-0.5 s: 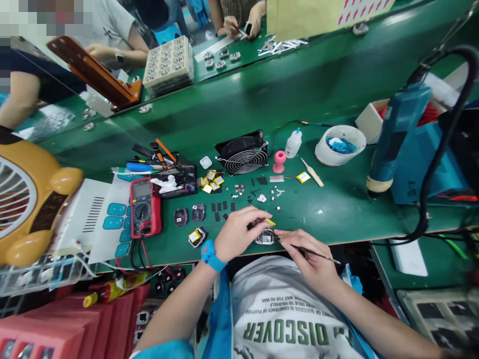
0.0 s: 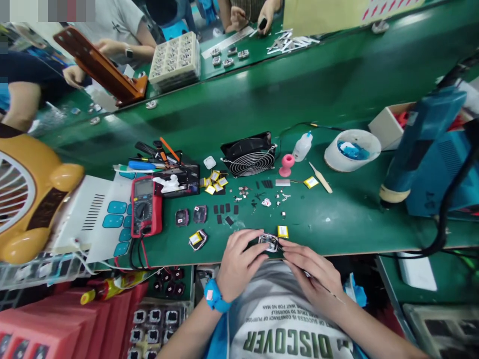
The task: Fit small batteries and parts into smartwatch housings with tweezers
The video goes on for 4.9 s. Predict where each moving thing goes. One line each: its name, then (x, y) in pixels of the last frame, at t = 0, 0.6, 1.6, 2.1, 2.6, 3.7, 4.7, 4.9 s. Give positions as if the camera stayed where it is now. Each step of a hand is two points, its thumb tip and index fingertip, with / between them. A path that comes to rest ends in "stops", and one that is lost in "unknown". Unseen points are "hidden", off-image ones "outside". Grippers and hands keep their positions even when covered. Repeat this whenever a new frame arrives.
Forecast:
black tweezers: (318, 282) (300, 255) (310, 268) (312, 273) (311, 274) (311, 253) (309, 257) (310, 259)
left hand: (259, 250)/(268, 246) (253, 250)/(270, 251) (273, 254)/(270, 248) (273, 254)/(270, 247) (272, 255)/(270, 248) (258, 250)/(264, 249) (259, 243)/(269, 244) (259, 243)/(269, 243)
right hand: (288, 261)/(276, 257) (277, 249)/(267, 255) (281, 255)/(269, 254) (282, 257)/(269, 255) (283, 257)/(269, 250) (286, 247)/(280, 253) (282, 250)/(276, 255) (282, 251)/(275, 255)

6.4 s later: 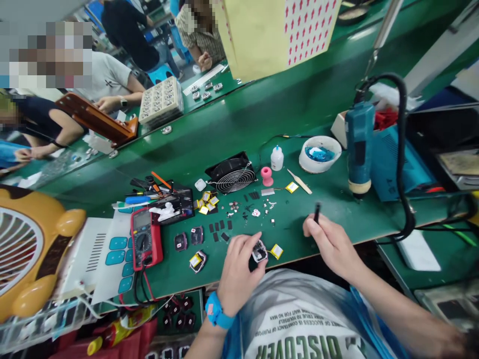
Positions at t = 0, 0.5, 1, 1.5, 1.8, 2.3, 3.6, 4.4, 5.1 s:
smartwatch housing with wired yellow battery: (259, 251) (270, 271) (274, 274) (272, 278) (274, 278) (280, 280) (263, 256) (267, 252) (269, 252)
left hand: (257, 255)/(260, 234) (257, 265)/(263, 244) (259, 265)/(270, 246) (259, 269)/(274, 251) (261, 270)/(277, 253) (266, 275)/(273, 262) (259, 263)/(266, 255) (269, 258)/(265, 253) (271, 261)/(271, 250)
right hand: (302, 219)/(304, 239) (269, 280)/(261, 261) (269, 286)/(260, 252) (277, 253)/(262, 253) (273, 254)/(264, 261) (274, 257)/(273, 259) (280, 256)/(266, 261) (292, 260)/(278, 265) (290, 227)/(292, 226)

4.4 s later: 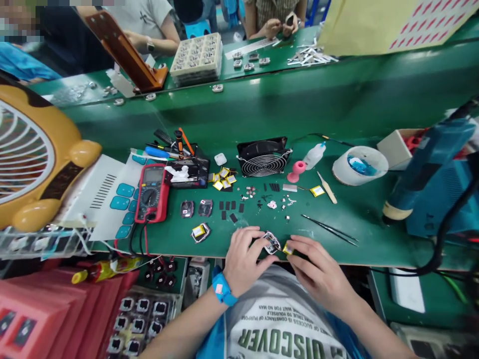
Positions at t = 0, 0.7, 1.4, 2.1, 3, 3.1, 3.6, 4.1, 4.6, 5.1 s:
black tweezers: (330, 229) (340, 230) (306, 271) (303, 273) (305, 271) (304, 271) (298, 275) (307, 265) (312, 258) (306, 271)
left hand: (271, 250)/(269, 244) (272, 253)/(275, 243) (271, 251)/(275, 241) (269, 250)/(277, 237) (269, 251)/(278, 237) (268, 250)/(277, 238) (268, 250)/(277, 239) stops
right hand: (296, 259)/(283, 258) (310, 227)/(308, 226) (282, 256)/(268, 246) (283, 251)/(267, 246) (283, 255)/(266, 244) (284, 253)/(265, 245) (286, 257)/(271, 245) (284, 250)/(270, 248) (286, 246)/(278, 248) (284, 253)/(276, 243)

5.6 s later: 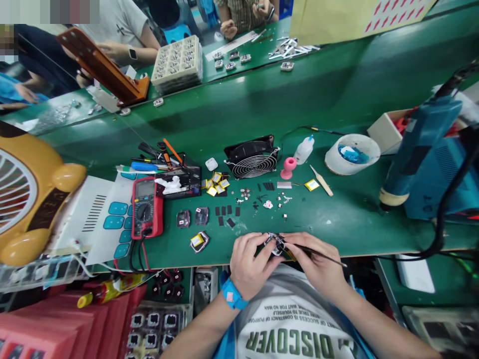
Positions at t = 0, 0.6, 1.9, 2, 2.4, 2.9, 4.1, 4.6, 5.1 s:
black tweezers: (314, 253) (315, 244) (321, 262) (335, 247) (340, 233) (337, 233) (286, 266) (279, 287) (289, 287)
smartwatch housing with wired yellow battery: (276, 244) (273, 247) (272, 243) (272, 243) (273, 241) (256, 229) stops
smartwatch housing with wired yellow battery: (199, 241) (199, 241) (243, 247) (241, 246) (240, 246) (239, 246) (269, 255) (269, 256) (271, 251)
left hand: (278, 255)/(279, 241) (249, 236)/(255, 239) (237, 250)/(245, 239) (236, 249)/(243, 235) (265, 242)/(280, 233) (236, 248)/(243, 230) (262, 260)/(272, 235) (260, 257)/(274, 239) (266, 257)/(265, 249)
right hand: (286, 242)/(279, 246) (284, 242)/(280, 245) (296, 262)/(292, 270) (312, 246)/(305, 260) (317, 229)/(311, 242) (314, 232)/(307, 242) (284, 269)/(269, 266) (292, 268)/(264, 262) (299, 265)/(276, 264)

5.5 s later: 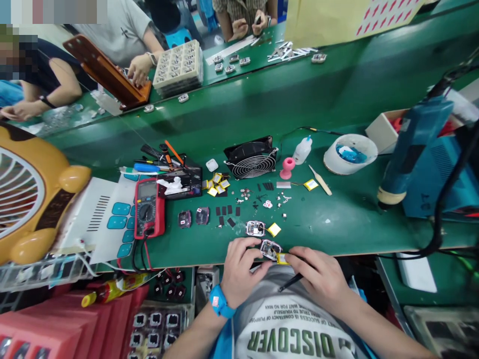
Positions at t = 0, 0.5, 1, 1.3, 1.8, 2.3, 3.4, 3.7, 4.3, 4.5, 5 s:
black tweezers: (292, 280) (293, 281) (295, 276) (302, 263) (341, 241) (309, 259) (310, 258) (310, 273) (312, 267) (313, 269) (309, 274)
left hand: (264, 254)/(263, 257) (268, 253)/(270, 240) (266, 252)/(268, 242) (264, 253)/(274, 248) (276, 256)/(277, 249) (277, 256)/(277, 246) (278, 256)/(276, 245) (277, 257)/(276, 245) (274, 257)/(277, 245) (274, 256)/(277, 245) (270, 254)/(277, 245)
right hand: (304, 258)/(284, 259) (301, 259)/(281, 261) (306, 257)/(286, 257) (313, 255)/(294, 255) (313, 235)/(311, 242) (288, 248)/(278, 257) (285, 249)/(278, 252) (287, 256)/(272, 251) (291, 256)/(276, 257) (292, 258)/(275, 255) (291, 264)/(273, 254)

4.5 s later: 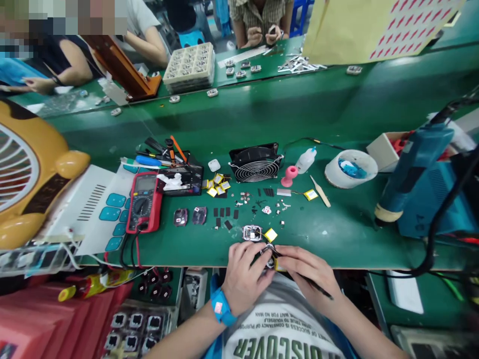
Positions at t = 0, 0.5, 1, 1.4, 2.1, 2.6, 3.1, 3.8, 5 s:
black tweezers: (308, 280) (304, 285) (308, 272) (305, 262) (308, 264) (306, 260) (304, 262) (304, 260) (302, 257)
left hand: (269, 263)/(272, 252) (264, 261)/(272, 252) (262, 262)/(272, 253) (258, 264)/(274, 254) (260, 264)/(273, 253) (262, 263)/(270, 255) (263, 262)/(271, 254) (264, 261)/(272, 255) (268, 263)/(273, 255)
right hand: (287, 267)/(271, 263) (286, 273)/(270, 261) (285, 259)/(273, 264) (281, 255)/(274, 260) (284, 255)/(272, 260) (282, 253)/(274, 258) (282, 254)/(273, 263) (282, 252)/(271, 258) (277, 252)/(270, 259)

